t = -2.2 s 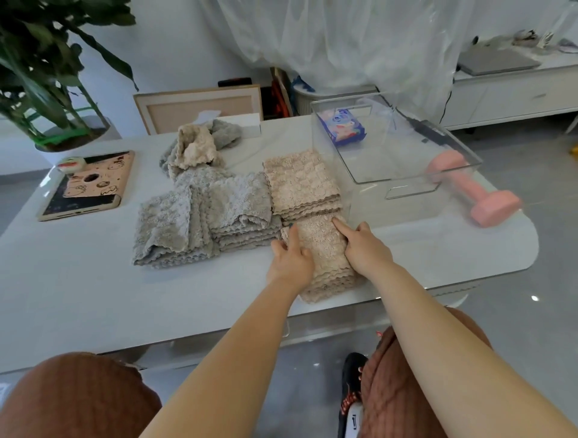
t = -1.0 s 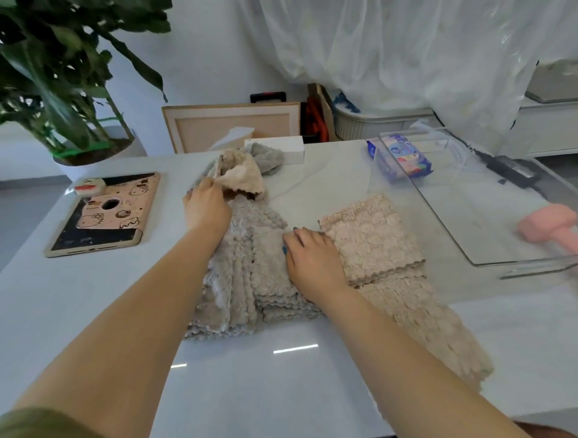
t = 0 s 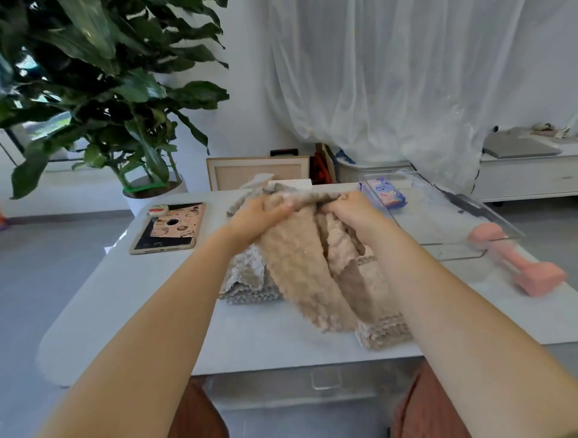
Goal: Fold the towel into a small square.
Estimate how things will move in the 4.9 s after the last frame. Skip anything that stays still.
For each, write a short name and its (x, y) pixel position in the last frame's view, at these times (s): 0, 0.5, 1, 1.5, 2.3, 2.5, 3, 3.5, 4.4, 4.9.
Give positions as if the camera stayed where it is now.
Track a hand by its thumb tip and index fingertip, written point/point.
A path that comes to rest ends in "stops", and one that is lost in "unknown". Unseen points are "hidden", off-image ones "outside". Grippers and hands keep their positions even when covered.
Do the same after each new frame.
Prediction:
beige textured towel: (305, 257) (300, 305) (281, 292) (299, 356) (288, 335) (265, 337) (251, 333) (263, 342) stops
left hand: (297, 206)/(289, 206) (269, 265)/(271, 264) (233, 324)/(238, 318) (248, 386)/(249, 386) (244, 320)/(236, 334) (211, 327)/(206, 336) (189, 319)/(192, 322) (209, 317)/(204, 326) (212, 332)/(188, 339) (216, 326)/(191, 332)
right hand: (321, 210)/(322, 209) (336, 265)/(327, 245) (351, 311)/(337, 311) (358, 353)/(347, 358) (332, 311)/(322, 301) (317, 306)/(312, 299) (310, 301)/(311, 285) (311, 306)/(312, 304) (314, 315)/(326, 318) (312, 318)/(329, 309)

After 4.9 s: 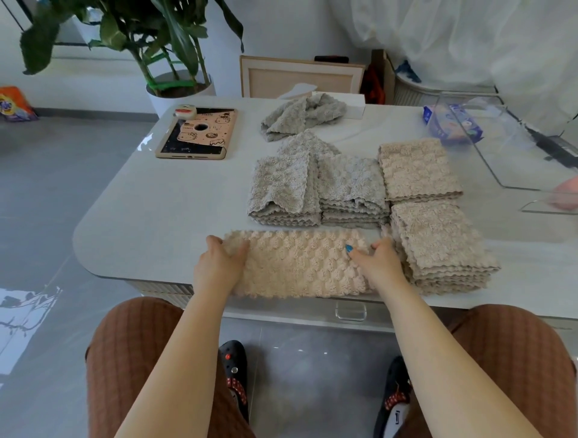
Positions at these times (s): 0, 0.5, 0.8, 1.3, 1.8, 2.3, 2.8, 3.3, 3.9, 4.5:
beige textured towel: (296, 263) (251, 262) (248, 256) (261, 258) (263, 257) (271, 260) (256, 261) (264, 260) (352, 250) (345, 252)
left hand: (247, 242)/(220, 244) (220, 252)/(230, 259) (209, 244)/(230, 258) (231, 246)/(220, 262) (225, 232)/(226, 237) (250, 228)/(245, 242) (237, 243)/(229, 244) (247, 245)/(234, 252) (344, 250)/(337, 236) (332, 253)/(335, 233)
right hand: (351, 250)/(369, 244) (249, 249)/(260, 225) (226, 247)/(236, 236) (270, 248)/(291, 244) (284, 248)/(286, 234) (306, 248)/(295, 233) (265, 263)/(264, 243) (273, 271)/(286, 248) (383, 260)/(381, 231) (381, 258)/(380, 232)

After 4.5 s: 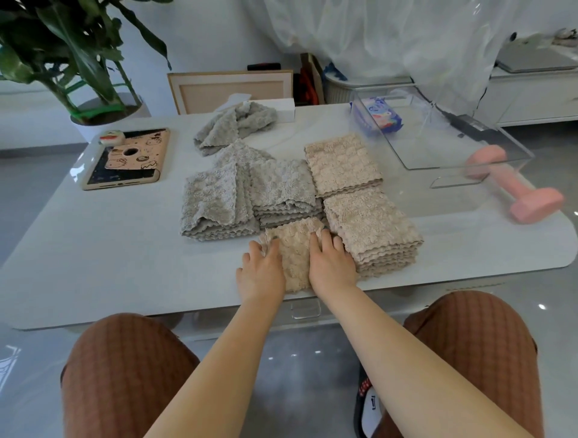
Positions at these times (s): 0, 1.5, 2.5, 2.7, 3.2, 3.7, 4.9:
beige textured towel: (294, 253) (302, 270) stops
grey textured towel: (241, 153) (240, 157) (234, 234) (251, 256) (271, 264) (247, 273) (230, 269)
left hand: (272, 257)/(273, 237) (232, 163)/(220, 164) (217, 210)/(231, 212) (235, 228)/(244, 232) (239, 261)/(242, 265) (198, 262)/(172, 256) (156, 262)/(163, 270)
right hand: (320, 254)/(316, 228) (246, 166)/(254, 165) (245, 224)/(250, 203) (260, 235)/(258, 233) (319, 224)/(321, 235) (306, 234)/(305, 237) (289, 222)/(291, 213)

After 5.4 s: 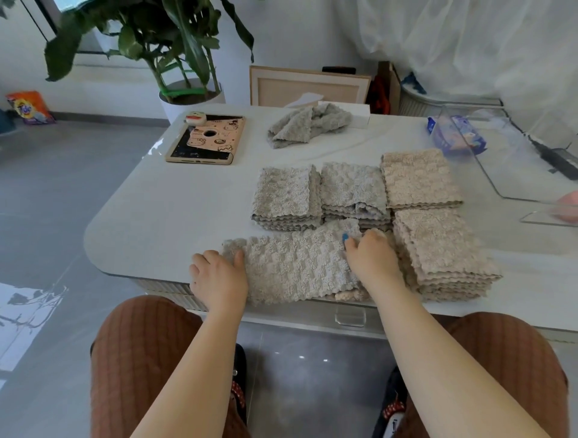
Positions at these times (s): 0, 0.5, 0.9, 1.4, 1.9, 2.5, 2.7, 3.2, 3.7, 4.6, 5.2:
grey textured towel: (294, 264) (277, 268) (258, 268) (266, 265) (265, 268) (293, 258) (290, 258) (293, 263) stops
grey textured towel: (308, 124) (308, 124) (308, 124) (308, 124) (308, 124) (308, 124) (308, 124) (308, 124) (308, 124) (326, 124) (352, 106)
left hand: (237, 251)/(213, 258) (236, 241)/(237, 262) (217, 242)/(228, 252) (249, 242)/(232, 241) (235, 246)/(223, 243) (263, 252)/(268, 223) (255, 258)/(261, 231) (263, 194)/(273, 178) (295, 136)/(295, 128) (315, 116)/(315, 116) (362, 57)/(371, 51)
right hand: (352, 236)/(366, 243) (286, 242)/(293, 241) (241, 245)/(242, 255) (290, 256)/(286, 236) (293, 268)/(284, 235) (318, 255)/(317, 227) (322, 259)/(321, 228) (327, 194)/(328, 188) (341, 163)/(340, 163) (340, 171)/(341, 184) (362, 102)/(362, 85)

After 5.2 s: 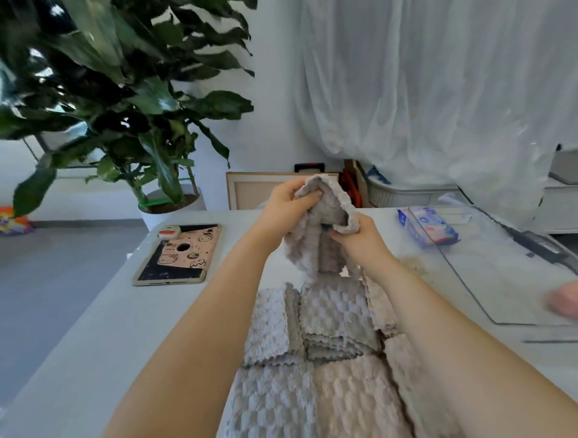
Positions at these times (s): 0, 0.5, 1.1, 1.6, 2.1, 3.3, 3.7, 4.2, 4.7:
grey textured towel: (319, 226) (323, 265) (328, 241) (312, 329) (321, 307) (315, 307) (280, 313) stops
left hand: (319, 194)/(327, 188) (281, 253)/(274, 251) (227, 264)/(230, 257) (243, 339)/(247, 340) (264, 286)/(259, 295) (271, 316)/(258, 312) (224, 299)/(262, 320) (239, 299)/(268, 321) (263, 317)/(267, 322)
right hand: (327, 229)/(324, 215) (324, 231)/(323, 219) (379, 223)/(379, 209) (384, 330)/(374, 325) (370, 289)/(371, 280) (370, 290)/(369, 287) (255, 313)/(254, 302) (248, 323)/(239, 307) (299, 315)/(305, 321)

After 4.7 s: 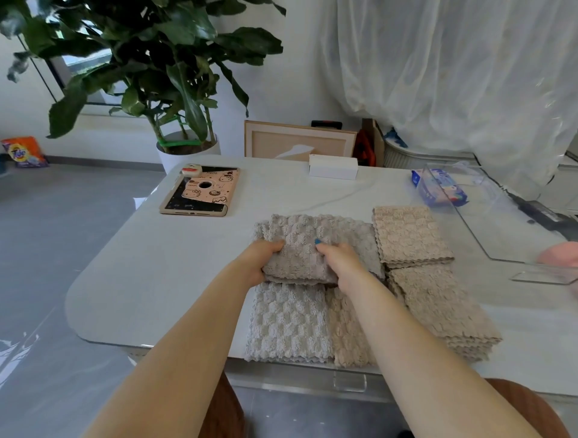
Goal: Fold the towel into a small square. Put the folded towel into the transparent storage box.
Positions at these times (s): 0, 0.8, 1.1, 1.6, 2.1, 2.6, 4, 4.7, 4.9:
grey textured towel: (298, 247) (292, 309) (289, 312) (296, 323) (302, 320) (360, 257) (457, 217) (453, 224) (452, 226)
left hand: (286, 242)/(287, 249) (277, 290)/(265, 298) (271, 307)/(250, 304) (287, 309)/(276, 290) (300, 304)/(284, 312) (370, 236)/(359, 235) (444, 214)/(436, 207) (439, 222)/(440, 207) (440, 222)/(439, 204)
right hand: (317, 244)/(320, 251) (312, 306)/(318, 296) (313, 310)/(327, 289) (308, 315)/(307, 288) (325, 317)/(336, 323) (377, 255)/(352, 254) (466, 214)/(465, 211) (473, 235)/(461, 222) (472, 219)/(480, 194)

